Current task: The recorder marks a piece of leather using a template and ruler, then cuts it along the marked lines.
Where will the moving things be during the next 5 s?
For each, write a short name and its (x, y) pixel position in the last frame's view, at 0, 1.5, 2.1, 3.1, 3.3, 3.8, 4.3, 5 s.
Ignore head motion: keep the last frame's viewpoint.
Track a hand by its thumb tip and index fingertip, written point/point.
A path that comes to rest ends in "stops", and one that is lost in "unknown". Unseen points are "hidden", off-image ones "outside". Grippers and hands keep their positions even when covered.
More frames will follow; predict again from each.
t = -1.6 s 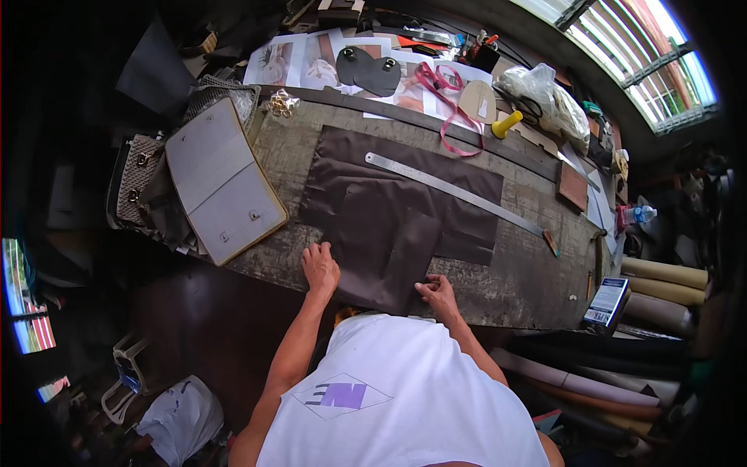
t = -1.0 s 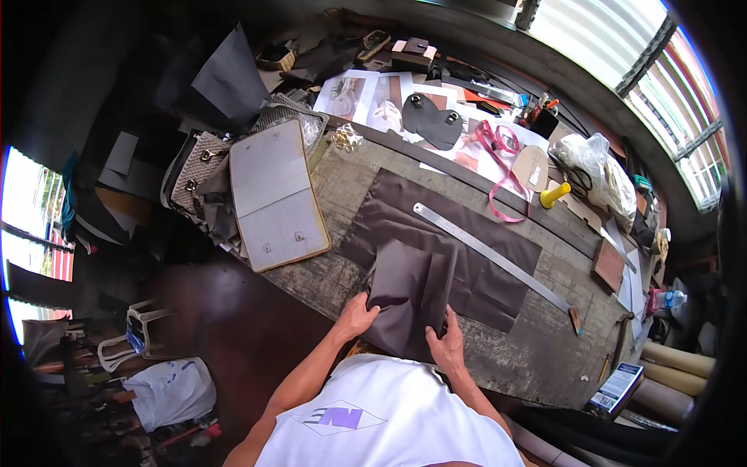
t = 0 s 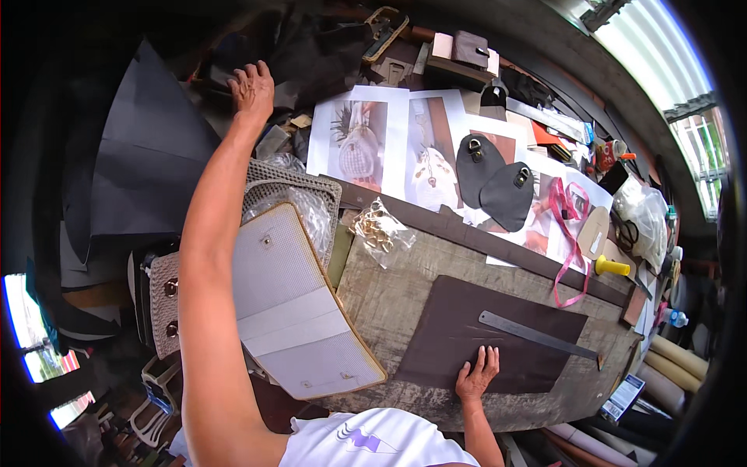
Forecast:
smaller dark brown sheet: (286, 64) (448, 355) (501, 380) (560, 395) (568, 387) (566, 388) (573, 383) (568, 386)
flat cutting knife with teal end: (601, 362) (601, 362) (601, 362) (601, 362) (601, 362) (598, 343) (620, 348) (620, 348)
left hand: (264, 82)/(264, 69) (462, 396)/(467, 391) (461, 367)/(463, 352) (529, 390)/(540, 375) (546, 393)/(556, 377) (549, 395)/(560, 378) (547, 379)/(558, 363) (553, 378)/(561, 360)
right hand: (469, 363)/(484, 346) (494, 381)/(502, 364) (525, 392)/(537, 382) (578, 395)/(589, 381) (590, 383)/(600, 370) (590, 341)/(595, 332) (558, 381)/(574, 366) (569, 400)/(580, 390)

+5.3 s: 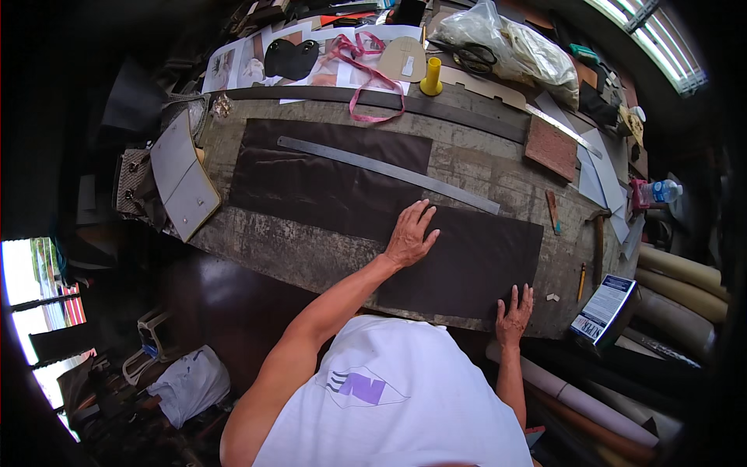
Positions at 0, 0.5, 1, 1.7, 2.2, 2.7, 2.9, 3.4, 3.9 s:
black leather gusset with D-ring: (279, 58) (279, 58) (282, 56) (291, 59) (314, 69) (487, 247) (505, 245) (505, 242) (570, 269)
left hand: (434, 230)/(431, 206) (302, 85)/(297, 78) (298, 64)/(268, 61) (279, 61)/(272, 59) (303, 66)/(309, 58) (480, 231)/(484, 222) (487, 222)/(484, 214) (482, 214)/(477, 208) (397, 208)/(385, 186)
right hand: (505, 302)/(518, 286) (468, 356)/(471, 353) (437, 384)/(443, 384) (417, 377)/(426, 376) (417, 329)/(425, 325) (482, 266)/(483, 266) (502, 260)/(503, 259) (508, 258)/(508, 259) (569, 273)/(584, 273)

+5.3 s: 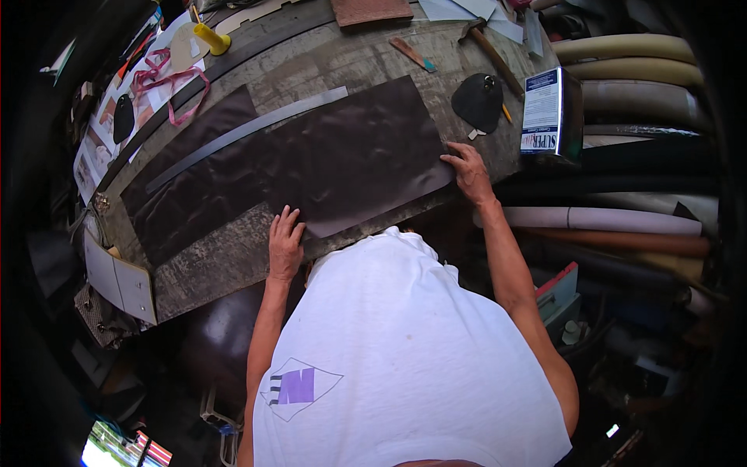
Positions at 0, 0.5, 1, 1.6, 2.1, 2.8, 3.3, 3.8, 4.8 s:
black leather gusset with D-ring: (477, 102) (477, 102) (476, 104) (467, 109) (405, 167) stops
left hand: (294, 237)/(304, 222) (323, 194)/(304, 168) unknown
right hand: (459, 168)/(447, 158) (343, 186)/(346, 149) (478, 93)/(505, 78) (486, 98)/(491, 88) (438, 160)/(442, 151) stops

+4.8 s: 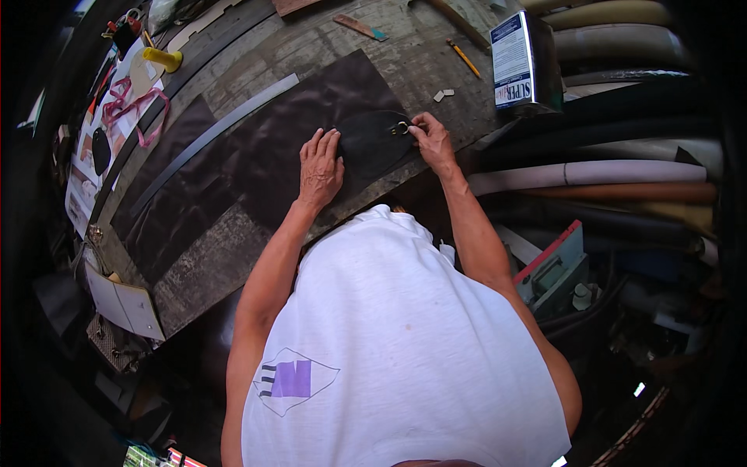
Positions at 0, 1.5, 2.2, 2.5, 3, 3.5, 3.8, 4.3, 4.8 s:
black leather gusset with D-ring: (375, 142) (368, 142) (370, 144) (371, 144) (375, 144) (368, 144) (380, 143) (394, 142) (384, 142)
left hand: (339, 159)/(339, 133) (335, 131)/(328, 123) (336, 133)/(331, 122) (338, 135)/(333, 124) (341, 139)/(332, 123) (297, 139)/(285, 122) (192, 150)/(182, 144) (112, 160)/(104, 163) (99, 163)/(90, 166)
right hand: (410, 127)/(412, 125) (416, 152)/(419, 141) (398, 176)/(404, 154) (399, 177)/(404, 156) (401, 177)/(406, 156) (377, 159)/(372, 146) (377, 170)/(380, 146) (393, 175)/(396, 150) (383, 176)/(386, 149)

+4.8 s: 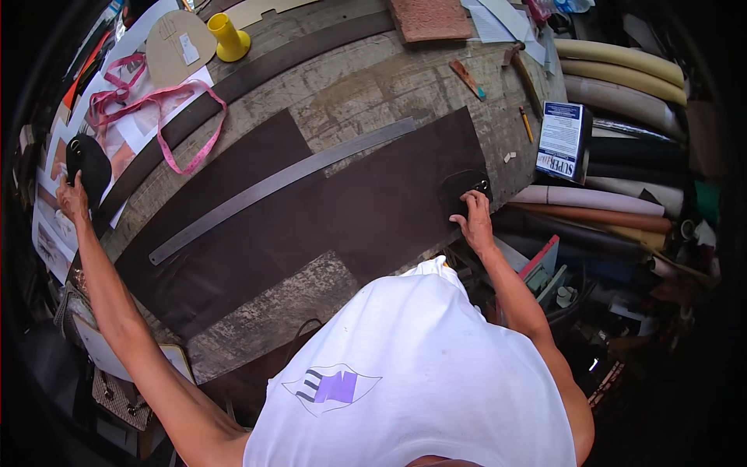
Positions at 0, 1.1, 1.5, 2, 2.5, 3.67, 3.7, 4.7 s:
black leather gusset with D-ring: (465, 193) (480, 203) stops
black leather gusset with D-ring: (89, 169) (450, 147) (446, 144) (447, 145) (446, 145) (447, 148) (446, 147) (438, 147)
left hand: (78, 166)/(65, 171) (415, 152)/(404, 147) (407, 149)/(401, 146) (408, 152)/(401, 149) (407, 152)/(401, 149) (406, 153)/(397, 148) (405, 153)/(397, 149) (403, 195)/(385, 172)
right hand: (455, 219)/(464, 198) (455, 132)/(454, 119) (454, 126)/(455, 117) (459, 128)/(458, 121) (458, 127)/(459, 124) (464, 175)/(465, 161) (463, 174)/(464, 160) (445, 149)/(435, 130)

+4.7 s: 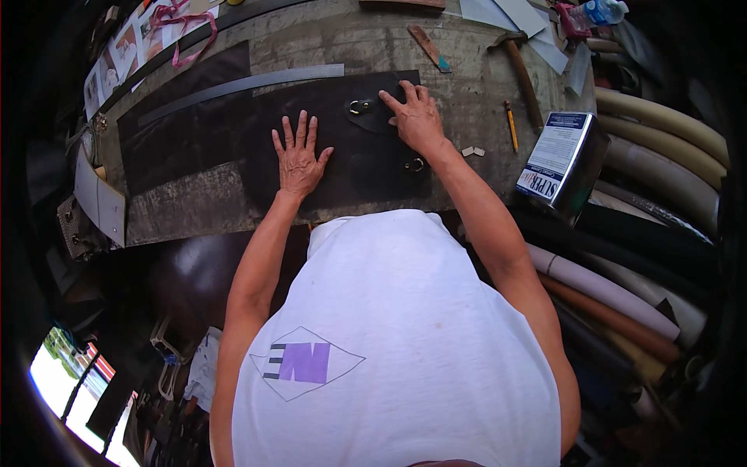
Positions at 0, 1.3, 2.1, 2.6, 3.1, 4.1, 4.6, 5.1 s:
long steel ruler: (237, 85) (237, 85) (237, 85) (237, 85) (234, 87) (233, 79) (327, 130) (349, 154)
flat cutting knife with teal end: (430, 49) (430, 49) (430, 49) (430, 49) (430, 47) (446, 86) (371, 231) (376, 230)
left hand: (332, 148)/(317, 117) (358, 180)/(357, 152) unknown
right hand: (395, 119)/(384, 92) (423, 195)/(423, 177) (415, 192)/(414, 172) (404, 188)/(403, 170) (444, 51)/(450, 37) (433, 97)/(445, 79) (367, 237)/(369, 228) (368, 236)/(372, 230)

